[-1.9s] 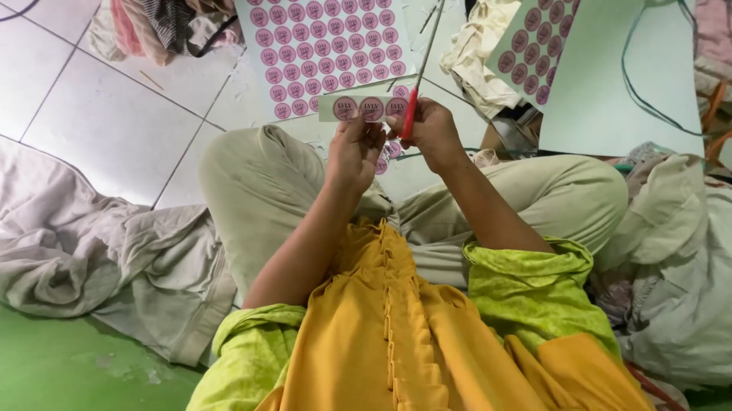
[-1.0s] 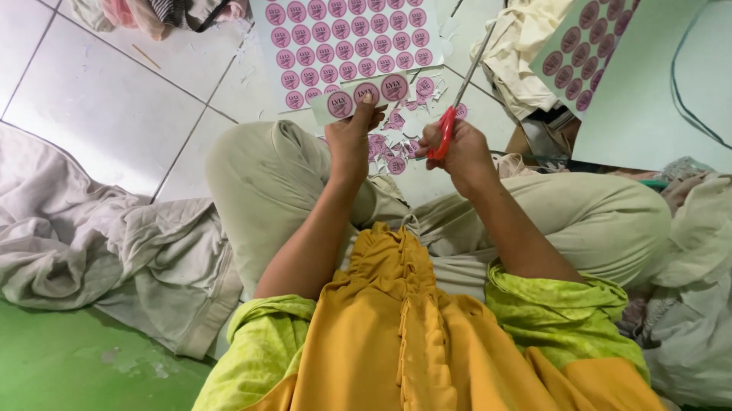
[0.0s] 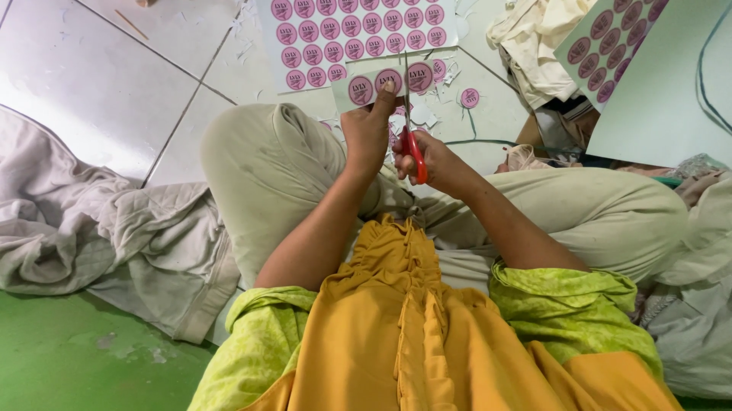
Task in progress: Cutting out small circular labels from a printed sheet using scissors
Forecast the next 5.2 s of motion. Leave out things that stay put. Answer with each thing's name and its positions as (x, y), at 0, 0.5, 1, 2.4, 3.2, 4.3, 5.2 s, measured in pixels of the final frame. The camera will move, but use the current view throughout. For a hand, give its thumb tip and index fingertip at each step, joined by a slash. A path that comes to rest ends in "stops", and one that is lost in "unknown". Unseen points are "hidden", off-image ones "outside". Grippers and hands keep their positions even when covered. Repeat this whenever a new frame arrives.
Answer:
red-handled scissors: (408, 131) (408, 131) (409, 130) (462, 89) (521, 83) (414, 121) (405, 126)
short strip of pink labels: (374, 87) (375, 88) (375, 88) hidden (354, 105) hidden hidden
single round pink label: (420, 78) (419, 79) (419, 77) (417, 76) (439, 77) (374, 83) (380, 81)
left hand: (391, 87)/(396, 110) (392, 87)/(397, 105) (394, 83)/(399, 106) (362, 82)/(369, 90) (413, 87)/(411, 73) (380, 87)/(373, 78) (396, 89)/(394, 88)
right hand: (403, 163)/(396, 148) (401, 163)/(396, 149) (396, 160)/(399, 150) (443, 121)/(456, 117) (521, 116)/(530, 105) (407, 142)/(399, 141) (412, 159)/(389, 147)

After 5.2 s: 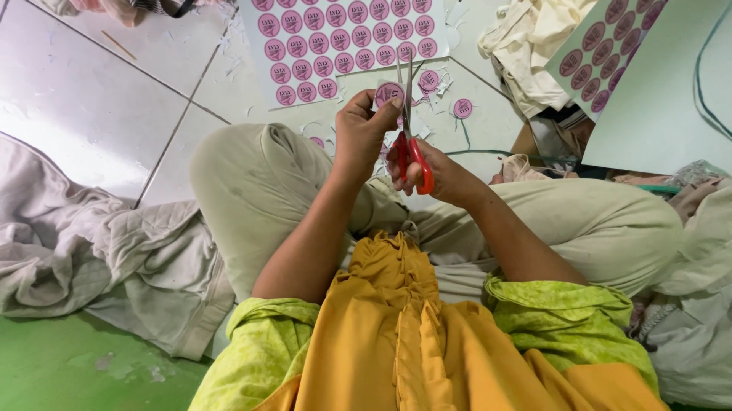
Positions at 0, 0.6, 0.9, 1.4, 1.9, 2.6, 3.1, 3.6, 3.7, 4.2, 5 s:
red-handled scissors: (408, 137) (408, 134) (407, 134) (408, 135) (408, 135) (415, 137) (420, 137) (422, 136) (422, 136) (433, 121) (409, 138)
single round pink label: (389, 97) (388, 98) (386, 99) (383, 99) (379, 98) (374, 104) (374, 108) (373, 108) (373, 108) (375, 101) (379, 101)
left hand: (399, 102)/(397, 101) (398, 103)/(397, 100) (398, 102)/(397, 99) (397, 101)/(396, 100) (396, 102)/(393, 102) (393, 110)/(389, 109) (390, 111)/(389, 112) (390, 113)/(389, 111) (389, 114)/(388, 112) (388, 103)/(391, 103) (394, 101)/(392, 105)
right hand: (416, 169)/(393, 158) (416, 170)/(395, 158) (414, 169)/(396, 158) (413, 171)/(398, 158) (412, 172)/(399, 157) (414, 176)/(414, 162) (422, 179)/(422, 164) (426, 176)/(426, 161) (427, 176)/(427, 161) (421, 154)/(426, 149) (414, 169)/(401, 162)

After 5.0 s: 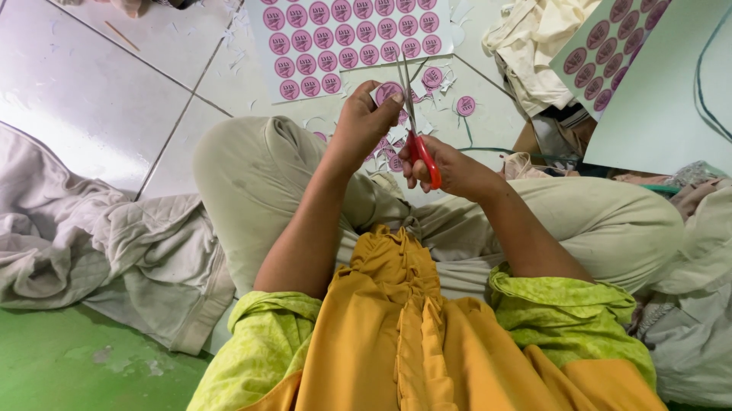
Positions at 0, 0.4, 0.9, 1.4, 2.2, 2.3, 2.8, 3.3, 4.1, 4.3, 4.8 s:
red-handled scissors: (414, 135) (414, 133) (415, 130) (415, 129) (417, 130) (417, 130) (419, 130) (421, 133) (428, 139) (432, 141) (437, 143)
single round pink label: (389, 95) (392, 93) (393, 94) (394, 94) (392, 94) (393, 94) (391, 95) (390, 98) (390, 104) (391, 108) (390, 113)
left hand: (399, 97)/(397, 101) (401, 97)/(394, 106) (400, 98)/(393, 109) (402, 97)/(394, 109) (401, 99)/(394, 109) (399, 99)/(395, 109) (400, 100)/(394, 109) (399, 104)/(392, 112) (400, 115)/(392, 119) (399, 118)/(389, 125) (396, 127)/(387, 133)
right hand: (419, 166)/(405, 159) (421, 161)/(405, 157) (417, 162)/(405, 156) (416, 163)/(404, 155) (415, 161)/(407, 154) (415, 161)/(408, 155) (419, 166)/(415, 156) (421, 169)/(419, 160) (432, 175)/(427, 163) (434, 177)/(433, 165) (444, 182)/(442, 170)

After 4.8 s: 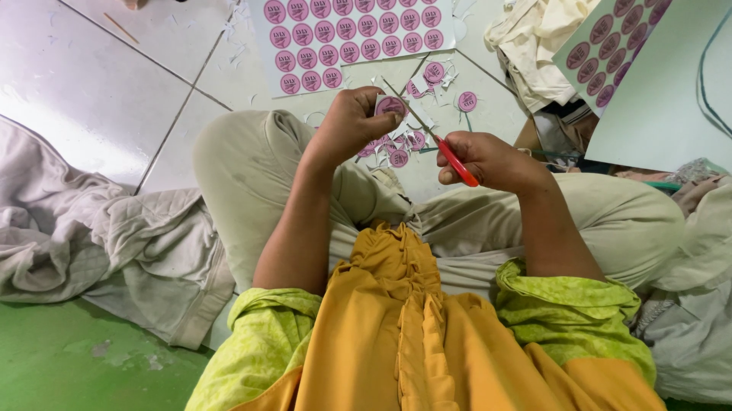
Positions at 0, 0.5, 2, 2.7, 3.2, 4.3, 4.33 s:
red-handled scissors: (438, 139) (440, 140) (471, 93) (427, 127) (417, 128) stops
single round pink label: (391, 108) (390, 110) (428, 125) (406, 85) (404, 87) stops
left hand: (397, 122)/(388, 129) (394, 123)/(385, 130) (420, 134)/(417, 137) (412, 95)/(408, 94) (409, 98)/(406, 101) stops
right hand: (445, 178)/(443, 166) (445, 180)/(444, 167) (439, 126)/(448, 108) (414, 153)/(404, 139) (402, 160)/(395, 145) (416, 160)/(400, 147) (415, 160)/(399, 147)

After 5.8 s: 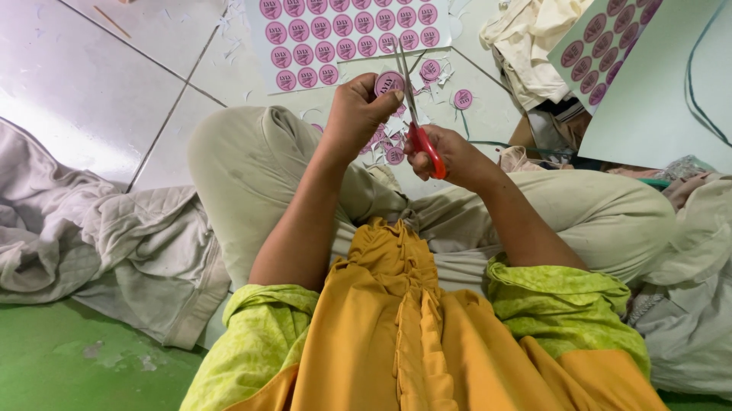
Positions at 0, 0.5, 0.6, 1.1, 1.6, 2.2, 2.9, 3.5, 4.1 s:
red-handled scissors: (415, 124) (418, 127) (418, 127) (420, 127) (437, 104) (415, 123) stops
right hand: (413, 159)/(408, 151) (417, 161)/(413, 151) (418, 158)/(415, 152) (420, 159)/(418, 149) (422, 127)/(420, 125) (408, 150)/(401, 146) (412, 149)/(401, 146) (408, 145)/(407, 147) (411, 145)/(410, 148)

